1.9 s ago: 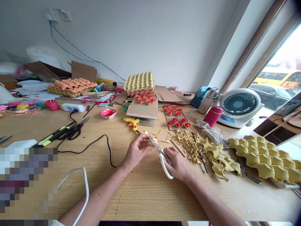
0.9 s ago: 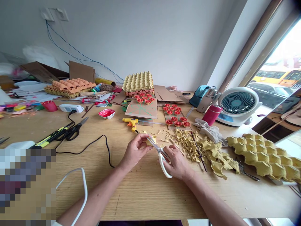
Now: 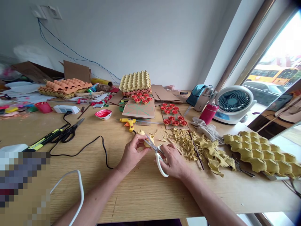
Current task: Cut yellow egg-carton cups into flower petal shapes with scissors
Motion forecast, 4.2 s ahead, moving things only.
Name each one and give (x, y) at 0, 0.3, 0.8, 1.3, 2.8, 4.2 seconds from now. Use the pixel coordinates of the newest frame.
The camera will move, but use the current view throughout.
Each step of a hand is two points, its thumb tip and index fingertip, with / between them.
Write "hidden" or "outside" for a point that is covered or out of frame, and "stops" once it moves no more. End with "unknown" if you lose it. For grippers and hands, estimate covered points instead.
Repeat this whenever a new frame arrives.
white-handled scissors: (157, 151) (157, 151) (161, 148) (157, 150) (163, 146) (159, 152)
left hand: (151, 148)/(147, 139) (151, 147)/(147, 139) (150, 146)/(146, 138) (152, 147)/(147, 139) (145, 141)/(149, 135) (150, 145)/(146, 135)
right hand: (157, 158)/(163, 159) (158, 158)/(163, 160) (159, 152)/(165, 156) (158, 156)/(161, 155) (159, 150)/(165, 155) (156, 156)/(161, 160)

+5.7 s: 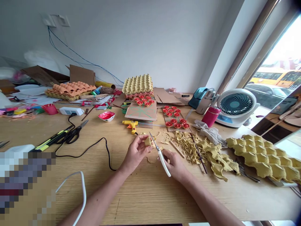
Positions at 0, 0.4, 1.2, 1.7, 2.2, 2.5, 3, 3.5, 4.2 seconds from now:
white-handled scissors: (160, 154) (165, 150) (167, 148) (166, 148) (168, 147) (167, 148) (160, 156) stops
left hand: (153, 146)/(149, 138) (144, 141)/(149, 136) (144, 142)/(149, 137) (147, 145)/(150, 135) (147, 146)/(150, 136) (148, 142)/(148, 136) (152, 147)/(147, 139) (154, 150)/(149, 141) (154, 150)/(149, 141)
right hand: (158, 158)/(165, 163) (164, 151)/(161, 160) (166, 150)/(163, 158) (167, 149)/(163, 160) (170, 145)/(164, 156) (164, 151)/(163, 158) (157, 161)/(164, 162) (159, 162)/(163, 162) (159, 163)/(166, 165)

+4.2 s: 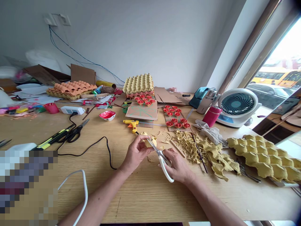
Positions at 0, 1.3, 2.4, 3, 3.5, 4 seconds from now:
white-handled scissors: (160, 156) (161, 156) (161, 155) (169, 146) (172, 144) (170, 162)
yellow egg-carton cup: (149, 144) (150, 143) (150, 142) (146, 144) (147, 144) (135, 143)
left hand: (155, 150)/(149, 140) (153, 147)/(149, 139) (153, 147)/(149, 139) (147, 141)/(149, 133) (153, 149)/(153, 138) (138, 146)/(139, 139)
right hand: (160, 162)/(167, 164) (161, 160)/(168, 164) (161, 159)/(167, 164) (165, 149)/(168, 156) (170, 145)/(168, 152) (169, 164)/(175, 170)

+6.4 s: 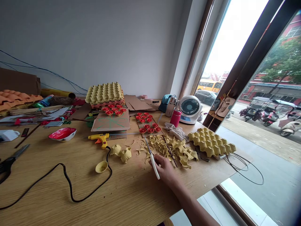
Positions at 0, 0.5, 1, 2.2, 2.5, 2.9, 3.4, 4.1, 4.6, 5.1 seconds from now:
white-handled scissors: (152, 159) (152, 158) (154, 157) (185, 120) (146, 145) (140, 154) (134, 165) (136, 163) stops
yellow egg-carton cup: (102, 167) (102, 167) (102, 167) (106, 159) (118, 151) (116, 153) (116, 157) (113, 156) (116, 162) (115, 162)
right hand: (149, 161)/(153, 167) (150, 161)/(155, 167) (150, 162)/(155, 167) (185, 121)/(176, 126) (143, 148)/(144, 154) (137, 158)/(140, 163) (134, 170)/(139, 171) (135, 168)/(137, 171) stops

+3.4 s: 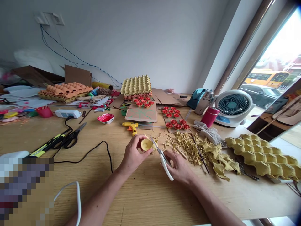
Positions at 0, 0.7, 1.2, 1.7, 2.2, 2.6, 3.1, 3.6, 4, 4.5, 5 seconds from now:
yellow egg-carton cup: (146, 145) (144, 144) (147, 150) (146, 150) (148, 152) (148, 146) (148, 146) (147, 145) (149, 147) stops
left hand: (152, 149)/(147, 140) (151, 147)/(148, 139) (155, 152)/(152, 146) (154, 152)/(151, 147) (157, 155)/(151, 146) (154, 151)/(152, 139) (154, 149)/(153, 142) (155, 150)/(152, 138) (156, 152)/(155, 142) (150, 148)/(153, 140) (150, 147)/(154, 141)

